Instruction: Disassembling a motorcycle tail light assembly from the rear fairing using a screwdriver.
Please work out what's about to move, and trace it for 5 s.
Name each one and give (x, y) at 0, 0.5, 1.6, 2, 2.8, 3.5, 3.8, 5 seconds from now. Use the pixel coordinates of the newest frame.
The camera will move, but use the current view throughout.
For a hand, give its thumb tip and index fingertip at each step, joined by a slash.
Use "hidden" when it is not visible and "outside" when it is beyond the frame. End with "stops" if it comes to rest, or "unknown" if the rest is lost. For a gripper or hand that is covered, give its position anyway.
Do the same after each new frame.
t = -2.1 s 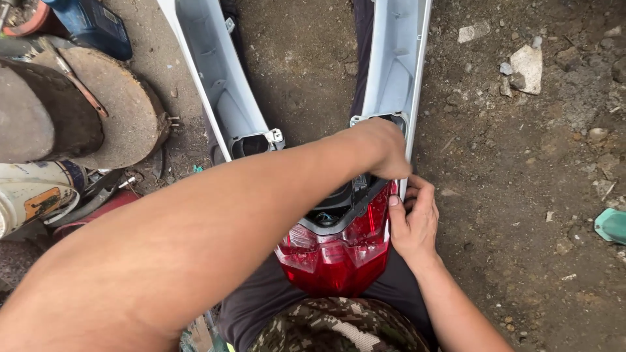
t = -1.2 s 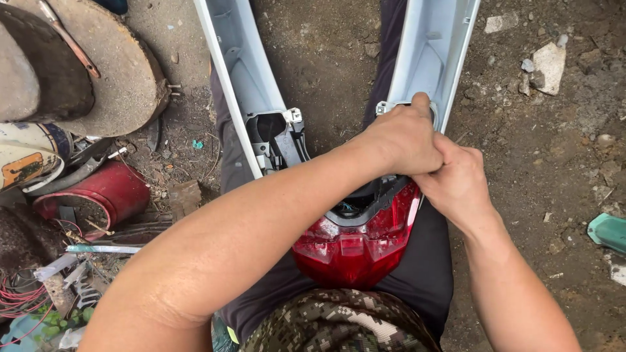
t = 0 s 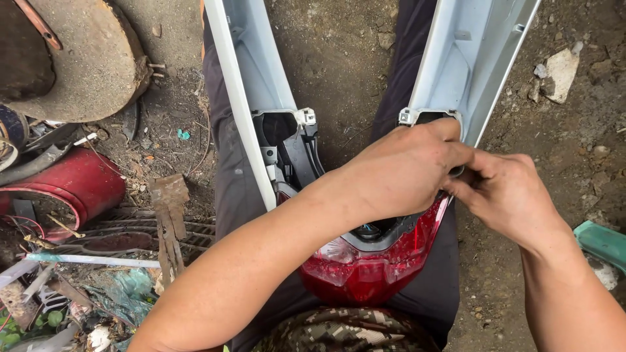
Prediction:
white rear fairing with red tail light: (368, 240) (367, 243) (377, 243) (377, 244) (378, 248) (375, 242) (372, 235) (361, 214)
black-handled screwdriver: (457, 171) (461, 169) (459, 171) (458, 169) (460, 168) (458, 165) (445, 164) (448, 166)
left hand: (447, 181)/(468, 162) (443, 171)/(463, 159) (447, 180)/(465, 165) (449, 180)/(469, 162) (468, 186)/(461, 162) (459, 180)/(459, 157) (451, 181)/(471, 156) (405, 182)/(406, 172)
right hand: (450, 188)/(453, 173) (457, 189)/(452, 167) (454, 188)/(446, 155) (457, 189)/(449, 158) (457, 187)/(456, 176) (452, 187)/(448, 162) (447, 182)/(447, 169) (442, 181)/(441, 163)

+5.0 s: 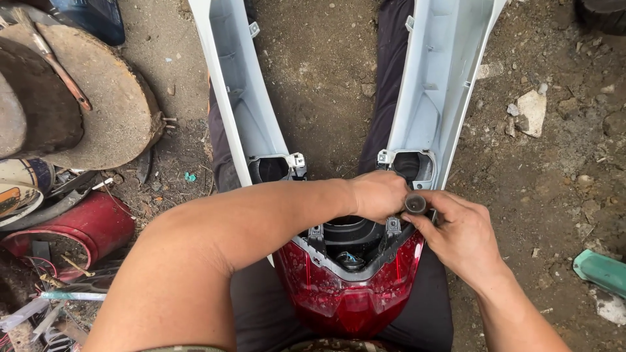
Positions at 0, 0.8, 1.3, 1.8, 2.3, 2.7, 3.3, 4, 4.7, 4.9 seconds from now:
white rear fairing with red tail light: (350, 249) (358, 238) (359, 238) (358, 240) (358, 239) (359, 242) (352, 256) (335, 266) (332, 265) (321, 260)
black-handled screwdriver: (416, 204) (422, 200) (419, 204) (416, 200) (421, 197) (422, 198) (443, 198) (361, 221) (341, 230) (342, 248)
left hand: (389, 218)/(389, 208) (387, 214)/(394, 203) (400, 213)/(396, 206) (390, 215)/(402, 207) (386, 217)/(396, 208) (388, 218)/(400, 210) (366, 208)/(368, 199) (262, 221)/(261, 219) (258, 198)/(226, 150) (256, 201)/(229, 149)
right hand: (412, 218)/(410, 202) (415, 217)/(421, 203) (418, 218)/(420, 203) (420, 218)/(419, 200) (421, 217)/(421, 195) (425, 218)/(422, 192) (435, 209)/(450, 186) (359, 232)/(368, 201) (340, 244)/(348, 217) (342, 262)/(353, 237)

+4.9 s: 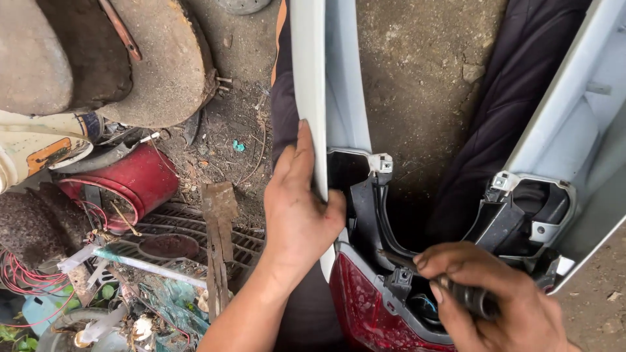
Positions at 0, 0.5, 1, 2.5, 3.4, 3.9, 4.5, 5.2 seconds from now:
white rear fairing with red tail light: (411, 291) (400, 272) (386, 245) (399, 263) (392, 275) (392, 277) (398, 276) (399, 280)
black-handled screwdriver: (442, 282) (436, 269) (424, 263) (433, 229) hidden hidden hidden (438, 219)
left hand: (328, 195)/(303, 125) (325, 206)/(301, 134) (322, 206)/(296, 139) (383, 203)/(382, 207) (322, 214)/(287, 163) stops
right hand: (436, 296)/(464, 274) (436, 284)/(435, 259) (430, 294)/(429, 259) (428, 253)/(403, 241) (357, 236)/(350, 222) (360, 241)/(345, 217) (358, 250)/(347, 224) (350, 238)/(356, 224)

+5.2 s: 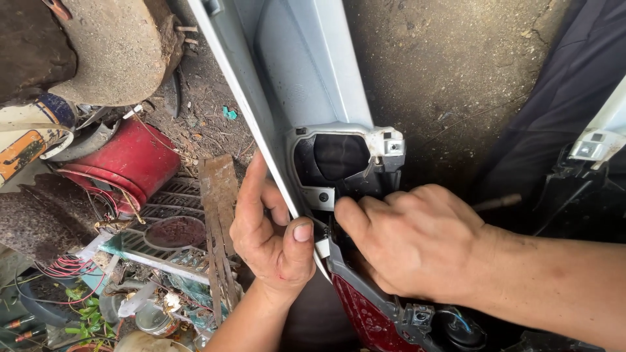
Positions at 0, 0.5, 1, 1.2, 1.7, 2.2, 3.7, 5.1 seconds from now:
white rear fairing with red tail light: (416, 311) (413, 315) (410, 312) (411, 316) (413, 314) (412, 301) (427, 295) (418, 300)
black-handled screwdriver: (481, 206) (456, 191) (451, 189) (452, 194) (484, 169) hidden (548, 266) (446, 277)
left hand: (305, 222)/(261, 152) (306, 220)/(261, 151) (306, 219)/(260, 151) (305, 219)/(261, 152) (307, 220)/(262, 151) (306, 225)/(263, 151) (390, 249)/(391, 254) (377, 148)/(386, 156)
right hand: (358, 234)/(365, 217) (345, 222)/(355, 220) (338, 220)/(349, 216) (341, 224)/(350, 219) (388, 255)/(385, 221) (469, 252)/(419, 224) (568, 263)/(570, 281) (452, 309)/(475, 283)

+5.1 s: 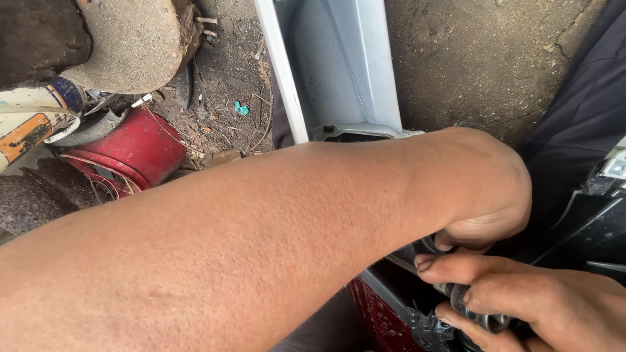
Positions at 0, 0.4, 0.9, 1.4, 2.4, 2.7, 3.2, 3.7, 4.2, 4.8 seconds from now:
white rear fairing with red tail light: (416, 313) (419, 314) (428, 316) (424, 316) outside outside outside outside outside outside
black-handled screwdriver: (452, 291) (456, 293) (465, 300) (458, 296) hidden hidden hidden hidden hidden hidden
left hand: (383, 157)/(391, 166) (371, 166)/(379, 172) (375, 167)/(381, 170) (439, 205)/(446, 205) (323, 120)/(189, 48) (338, 125)/(271, 55) (339, 120)/(272, 49) (341, 121)/(273, 49) (347, 111)/(274, 46) (348, 111)/(280, 50)
right hand: (456, 324)/(483, 299) (469, 333)/(488, 336) (493, 336)/(496, 347) (450, 339)/(457, 279) (402, 288)/(428, 299) (399, 302)/(423, 303) (415, 295)/(436, 302) (408, 277)/(435, 276) (398, 286)/(423, 296) (398, 290)/(420, 299)

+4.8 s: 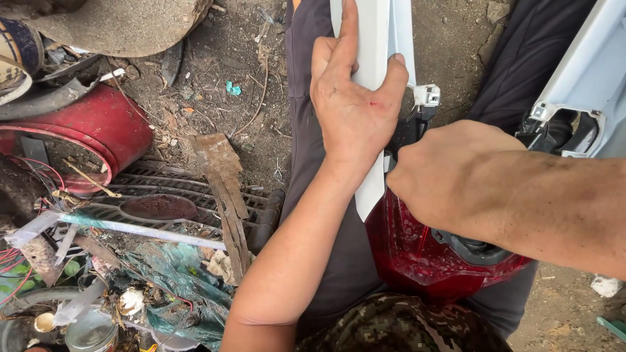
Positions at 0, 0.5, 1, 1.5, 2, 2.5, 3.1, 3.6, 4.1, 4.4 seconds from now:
white rear fairing with red tail light: (465, 249) (475, 236) (475, 241) (471, 227) (454, 239) (451, 248) (455, 237) (460, 252) (466, 258) (473, 246)
black-handled screwdriver: hidden hidden hidden hidden hidden hidden (471, 189) (464, 193) (456, 197) (451, 199)
left hand: (392, 62)/(352, 2) (426, 59)/outside outside/(352, 14) (335, 96)/(370, 86) (366, 107)/(393, 109) (368, 108)/(391, 108) (372, 112)/(398, 113) (363, 109)/(390, 107) (359, 109)/(378, 106) (356, 119)/(367, 128)
right hand: (435, 195)/(446, 204) (419, 187)/(448, 217) (442, 193)/(448, 223) (442, 187)/(450, 219) (436, 189)/(447, 211) (460, 209)/(464, 213) (444, 192)/(445, 201) (462, 210)/(460, 205) (444, 207)/(445, 212) (424, 152)/(428, 156)

